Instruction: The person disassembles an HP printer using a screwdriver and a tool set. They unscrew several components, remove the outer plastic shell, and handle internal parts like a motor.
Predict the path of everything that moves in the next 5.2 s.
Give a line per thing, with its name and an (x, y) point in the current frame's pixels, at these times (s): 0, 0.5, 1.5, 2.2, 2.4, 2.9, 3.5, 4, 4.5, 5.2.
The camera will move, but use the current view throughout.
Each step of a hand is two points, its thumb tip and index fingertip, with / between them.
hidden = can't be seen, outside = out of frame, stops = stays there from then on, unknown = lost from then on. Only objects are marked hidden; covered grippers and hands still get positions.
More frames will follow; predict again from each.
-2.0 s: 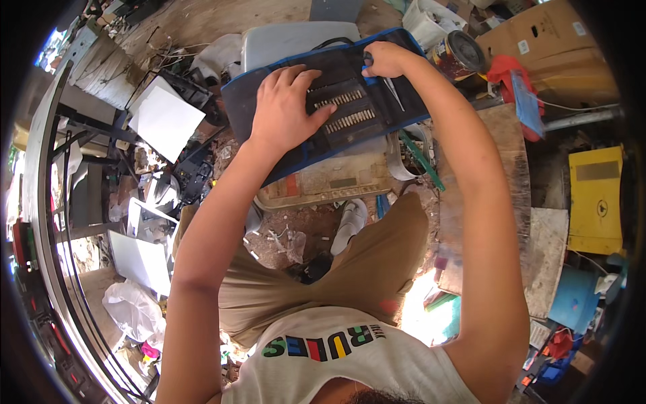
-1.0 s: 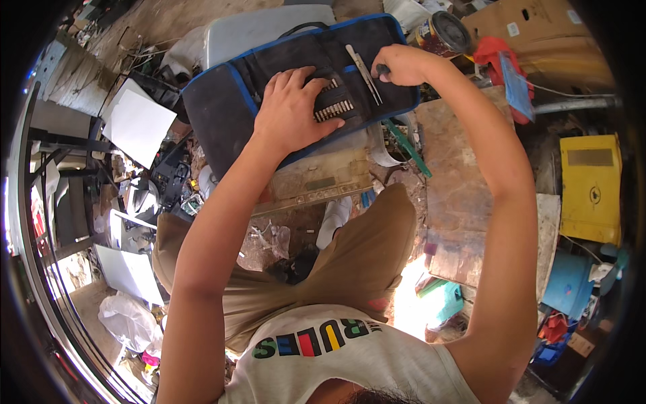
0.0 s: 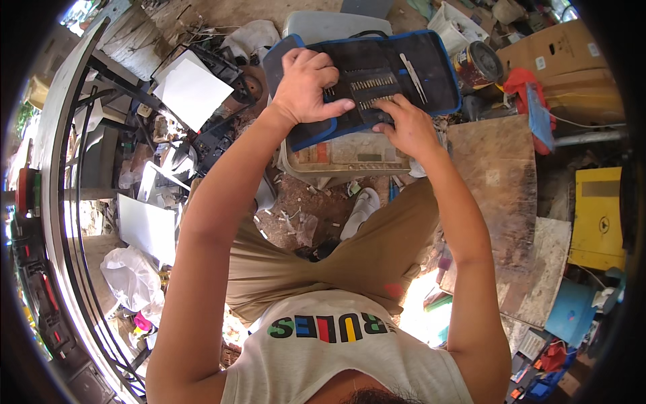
black and blue tool case: (361, 87) (342, 95) (347, 91) (338, 92) (341, 93) stops
blue and black screwdriver: (385, 118) (403, 99) (420, 129) (400, 126) stops
left hand: (348, 108)/(325, 84) (289, 154)/(275, 146) (309, 80)/(299, 59) (287, 64)/(285, 51) (273, 58)/(262, 47) (281, 57)/(275, 37) (288, 73)/(294, 49) (300, 65)/(305, 53) (313, 65)/(311, 59) (312, 54)/(303, 55)
right hand: (377, 128)/(377, 105) (400, 105)/(395, 87) (444, 146)/(432, 130) (412, 152)/(404, 131) (412, 148)/(404, 127) stops

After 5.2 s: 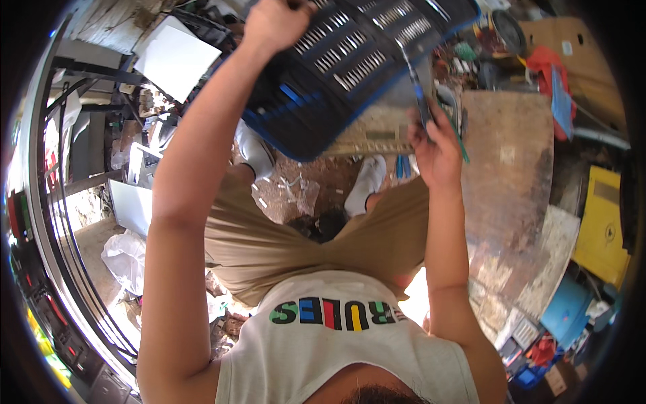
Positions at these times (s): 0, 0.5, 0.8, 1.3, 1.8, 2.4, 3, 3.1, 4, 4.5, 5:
black and blue tool case: (351, 48) (346, 49) (346, 49) (346, 49) (346, 49) (346, 49) (346, 49) (346, 49) (346, 49) (357, 29) (163, 9)
blue and black screwdriver: (418, 91) (440, 155) (426, 233) (413, 245) (402, 183) (397, 175) (396, 165) (395, 170) (440, 180) (334, 111) (71, 46)
small metal screwdriver bit: hidden hidden (412, 196) (399, 216) hidden hidden hidden hidden hidden hidden hidden
left hand: (310, 7)/(298, 7) (343, 57)/(349, 54) (396, 187)/(405, 177) (399, 215)/(402, 202) (382, 144)/(402, 125) (381, 136)/(396, 119) (381, 138)/(398, 123) (382, 138)/(400, 124) (273, 124)/(224, 104) (292, 99)/(277, 93) (57, 158)/(59, 130)
right hand: (432, 123)/(423, 98) (443, 187)/(440, 156) (428, 259)/(433, 232) (414, 263)/(416, 244) (403, 195)/(396, 184) (402, 184)/(388, 176) (399, 177)/(391, 169) (404, 174)/(387, 172) (437, 182)/(436, 174) (446, 15)/(439, 25) outside

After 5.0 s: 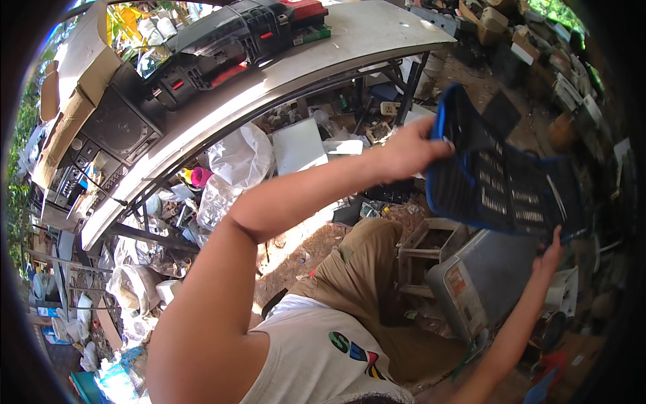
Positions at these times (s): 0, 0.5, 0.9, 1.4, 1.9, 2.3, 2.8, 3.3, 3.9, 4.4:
black and blue tool case: (505, 182) outside (423, 38) (408, 43) (484, 72) stops
blue and black screwdriver: (499, 137) (458, 2) (491, 52) (516, 112) (459, 345) (463, 355) (532, 362) (518, 389) (522, 377) (529, 371)
grey HP printer: (490, 278) (490, 278) (490, 278) (490, 278) (484, 272) (486, 283) (497, 283) (494, 262) (498, 255) (501, 254)
small metal screwdriver bit: hidden hidden hidden (521, 88) hidden hidden hidden (532, 363) (529, 364) hidden
left hand: (454, 148)/(456, 135) outside (344, 14)/(346, 19) (353, 35)/(324, 30) (428, 299)/(445, 260) (445, 304)/(454, 271) (518, 261)/(501, 234) (526, 243)/(511, 222) (527, 234)/(514, 213) (531, 239)/(517, 218)
right hand: (561, 227)/(558, 227) outside/(443, 6) (475, 45)/(478, 53) (512, 106)/(509, 110) (476, 342)/(474, 335) (483, 353)/(478, 344) (532, 355)/(526, 350) (509, 397)/(517, 400) (518, 379)/(525, 379) (529, 374)/(539, 372)

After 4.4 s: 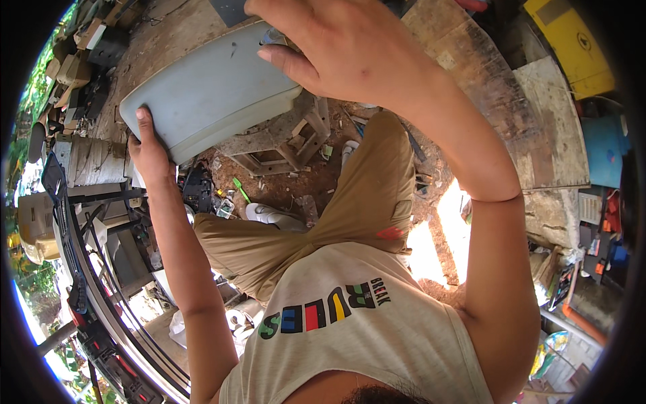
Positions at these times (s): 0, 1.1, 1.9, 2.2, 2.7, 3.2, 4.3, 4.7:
blue and black screwdriver: (273, 38) (245, 26) (286, 3) outside outside outside (246, 136) (213, 173)
grey HP printer: (212, 91) (217, 78) (254, 68) (239, 75) (243, 72) (232, 71) (230, 116) (230, 116)
small metal screwdriver bit: hidden (236, 39) hidden hidden hidden hidden (216, 126) (176, 179)
left hand: (141, 107)/(146, 111) (144, 93)/(149, 106) (145, 63)/(142, 76) (131, 73)/(129, 89) (129, 67)/(129, 84) (156, 98)/(141, 106) (192, 179)/(165, 172) (171, 183)/(173, 172)
right hand: (282, 35)/(277, 11) (255, 16)/(266, 2) outside outside outside outside (247, 147)/(248, 129) (214, 183)/(207, 165)

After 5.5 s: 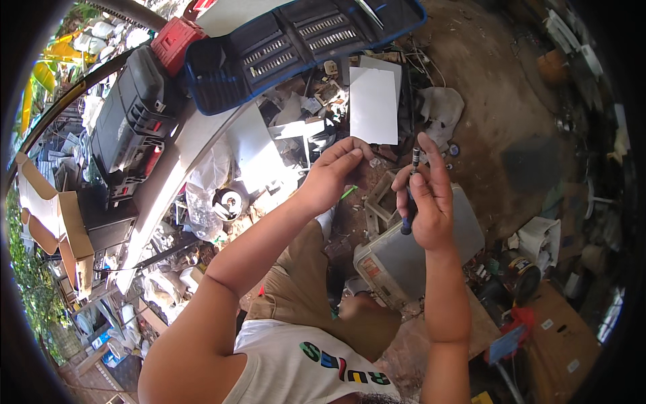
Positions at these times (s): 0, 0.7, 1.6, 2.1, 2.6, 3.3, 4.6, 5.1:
black and blue tool case: (301, 45) (301, 45) (289, 52) (299, 57) (297, 56) (298, 58) (292, 55) (292, 56)
blue and black screwdriver: (412, 190) (316, 73) (310, 17) (298, 14) (278, 7) (274, 17) (297, 24) (282, 30)
small metal screwdriver bit: (364, 156) (297, 78) hidden hidden hidden hidden hidden hidden
left hand: (359, 146)/(370, 153) (292, 78)/(303, 52) (236, 27)/outside (250, 48)/(244, 38) (247, 46)/(234, 22) (243, 48)/(237, 22) (249, 61)/(242, 52) (251, 62)/(244, 52)
right hand: (416, 172)/(413, 137) (293, 76)/(291, 78) (273, 3)/(276, 7) outside/(266, 3) (267, 19)/(270, 19) (273, 31)/(276, 30) (286, 38)/(284, 29) (273, 42)/(270, 33)

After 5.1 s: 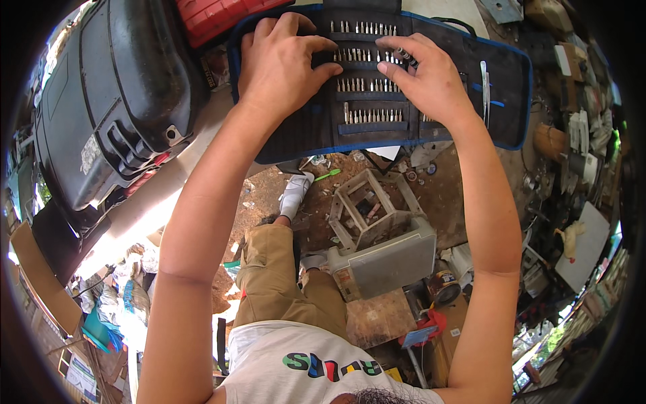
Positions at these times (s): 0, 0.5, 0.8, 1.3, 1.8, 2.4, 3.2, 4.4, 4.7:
blue and black screwdriver: (404, 58) (388, 24) (411, 30) (404, 33) (415, 25) (423, 26) (428, 109) (380, 86) (370, 79)
left hand: (333, 66)/(328, 43) (330, 66)/(328, 44) (331, 66)/(326, 41) (329, 64)/(325, 19) (329, 64)/(325, 25) (328, 63)/(324, 24) (328, 63)/(323, 24) (316, 54)/(324, 26) (323, 66)/(324, 33)
right hand: (383, 65)/(382, 43) (379, 34)/(375, 12) (394, 37)/(391, 14) (391, 41)/(387, 21) (394, 38)/(387, 24) (406, 34)/(396, 18) (404, 118)/(408, 90) (366, 90)/(360, 71) (353, 98)/(350, 76)

